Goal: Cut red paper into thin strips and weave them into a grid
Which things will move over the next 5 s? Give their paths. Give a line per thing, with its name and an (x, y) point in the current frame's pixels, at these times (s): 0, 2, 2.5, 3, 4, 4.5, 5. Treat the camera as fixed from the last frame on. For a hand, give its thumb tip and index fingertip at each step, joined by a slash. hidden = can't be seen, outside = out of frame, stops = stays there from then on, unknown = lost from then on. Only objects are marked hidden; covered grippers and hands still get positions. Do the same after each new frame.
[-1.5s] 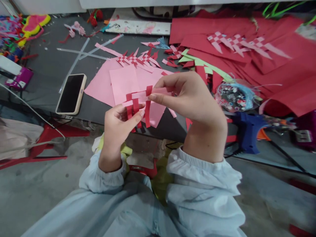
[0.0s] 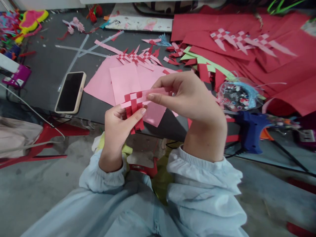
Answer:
red and pink woven paper grid: (135, 106) (131, 103) (132, 103) (136, 101) (146, 97) stops
left hand: (147, 109)/(144, 104) (140, 104)/(137, 105) (142, 104)/(139, 106) (145, 106)/(143, 106) (128, 103)/(130, 112) (132, 104)/(135, 115) (132, 106)/(134, 115)

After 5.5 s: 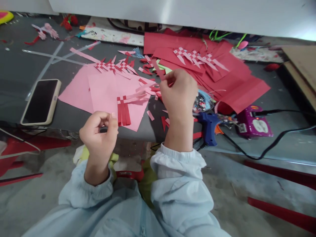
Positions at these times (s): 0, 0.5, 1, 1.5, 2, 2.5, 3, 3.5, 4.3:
red and pink woven paper grid: (123, 107) (129, 109) (129, 110) (115, 105) (113, 108) (114, 108) (118, 104) stops
folded pink paper strip: (157, 68) (174, 64) (166, 54) (154, 62) (133, 75) (139, 123) (135, 130) (123, 111) (120, 111)
left hand: (112, 116)/(114, 124) (118, 116)/(120, 119) (121, 119)/(119, 114) (113, 116)/(111, 110) (104, 113)/(106, 109) (111, 114)/(113, 109) (116, 118)/(116, 121) (104, 114)/(104, 118) (103, 111)/(103, 117)
right hand: (168, 84)/(162, 82) (173, 68)/(176, 62) (167, 73)/(165, 67) (161, 80)/(156, 74) (150, 89)/(143, 86) (131, 107)/(120, 99) (121, 118)/(115, 113) (118, 99)/(126, 107) (115, 115)/(124, 114)

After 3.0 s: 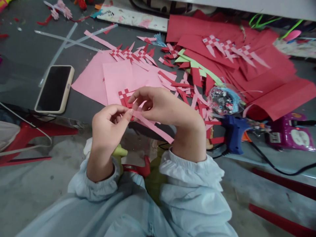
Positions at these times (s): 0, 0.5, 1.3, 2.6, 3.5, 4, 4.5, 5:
folded pink paper strip: (152, 126) (141, 104) (138, 104) (149, 117) stops
left hand: (131, 111)/(131, 115) (119, 106)/(118, 111) (118, 103)/(117, 109) (126, 117)/(137, 118) (136, 117)/(136, 106) (134, 116)/(135, 106) (134, 115)/(137, 107) (140, 113)/(140, 112)
right hand: (137, 112)/(130, 106) (139, 91)/(145, 101) (134, 109)/(141, 109) (157, 112)/(168, 121) (154, 116)/(165, 122) (155, 115)/(164, 121) (157, 114)/(163, 121) (158, 114)/(164, 121)

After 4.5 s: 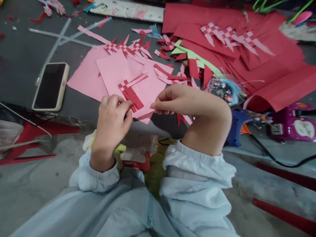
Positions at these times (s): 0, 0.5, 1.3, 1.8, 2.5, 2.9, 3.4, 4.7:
red and pink woven paper grid: (128, 92) (128, 92) (129, 96) (129, 96) (130, 97) (130, 101) (132, 100) (81, 66)
folded pink paper strip: (144, 112) (146, 112) (146, 115) (146, 120) (153, 83) (149, 73) (143, 72) (116, 117)
left hand: (130, 111)/(133, 103) (135, 109)/(136, 107) (134, 109)/(137, 109) (134, 109)/(137, 107) (141, 119)/(143, 115) (114, 98)/(115, 93) (124, 100)/(123, 92) (78, 64)/(77, 65)
right hand: (152, 109)/(158, 116) (153, 109)/(159, 116) (148, 112)/(158, 118) (150, 116)/(161, 121) (160, 82)/(164, 97) (156, 75)/(159, 85) (154, 75)/(155, 85) (120, 114)/(131, 124)

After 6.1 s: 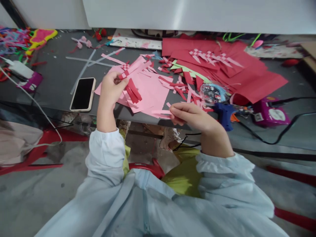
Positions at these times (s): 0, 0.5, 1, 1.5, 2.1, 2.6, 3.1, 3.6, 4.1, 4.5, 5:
red and pink woven paper grid: (129, 79) (131, 83) (129, 87) (141, 94) (149, 100) (139, 91) (138, 94) (136, 98) stops
folded pink paper strip: (161, 114) (154, 104) (159, 99) (165, 98) (167, 100) (158, 106) (153, 112) (151, 110) (153, 104) (155, 105) (156, 107)
left hand: (127, 80)/(125, 81) (129, 80)/(126, 82) (129, 84)/(128, 83) (143, 86)/(138, 95) (150, 91)/(144, 101) (136, 84)/(137, 88) unknown
right hand: (168, 111)/(175, 122) (160, 106)/(166, 113) (162, 101)/(167, 108) (171, 98)/(173, 109) (176, 102)/(177, 112) (167, 111)/(169, 115) (161, 116)/(164, 122) (158, 111)/(163, 117) (156, 101)/(164, 108) (159, 102)/(167, 109) (161, 104)/(168, 110)

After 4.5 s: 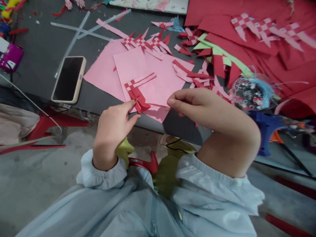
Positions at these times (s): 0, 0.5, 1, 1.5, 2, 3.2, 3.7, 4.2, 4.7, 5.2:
folded pink paper strip: (158, 105) (159, 108) (159, 107) (161, 109) (160, 106) (162, 101) (162, 101) (161, 102) (158, 104) (151, 118)
left hand: (137, 116)/(137, 104) (139, 115)/(136, 103) (144, 112)/(143, 104) (148, 113)/(146, 111) (148, 112)/(142, 120) (148, 115)/(146, 108) (153, 120)/(152, 108) (136, 112)/(135, 102) (136, 113)/(137, 109) (132, 114)/(138, 105)
right hand: (164, 103)/(173, 113) (167, 105)/(175, 115) (170, 105)/(174, 115) (173, 106)/(174, 116) (172, 104)/(173, 114) (174, 99)/(178, 110) (174, 99)/(177, 109) (172, 101)/(173, 111) (169, 102)/(169, 112) (161, 117)/(168, 125)

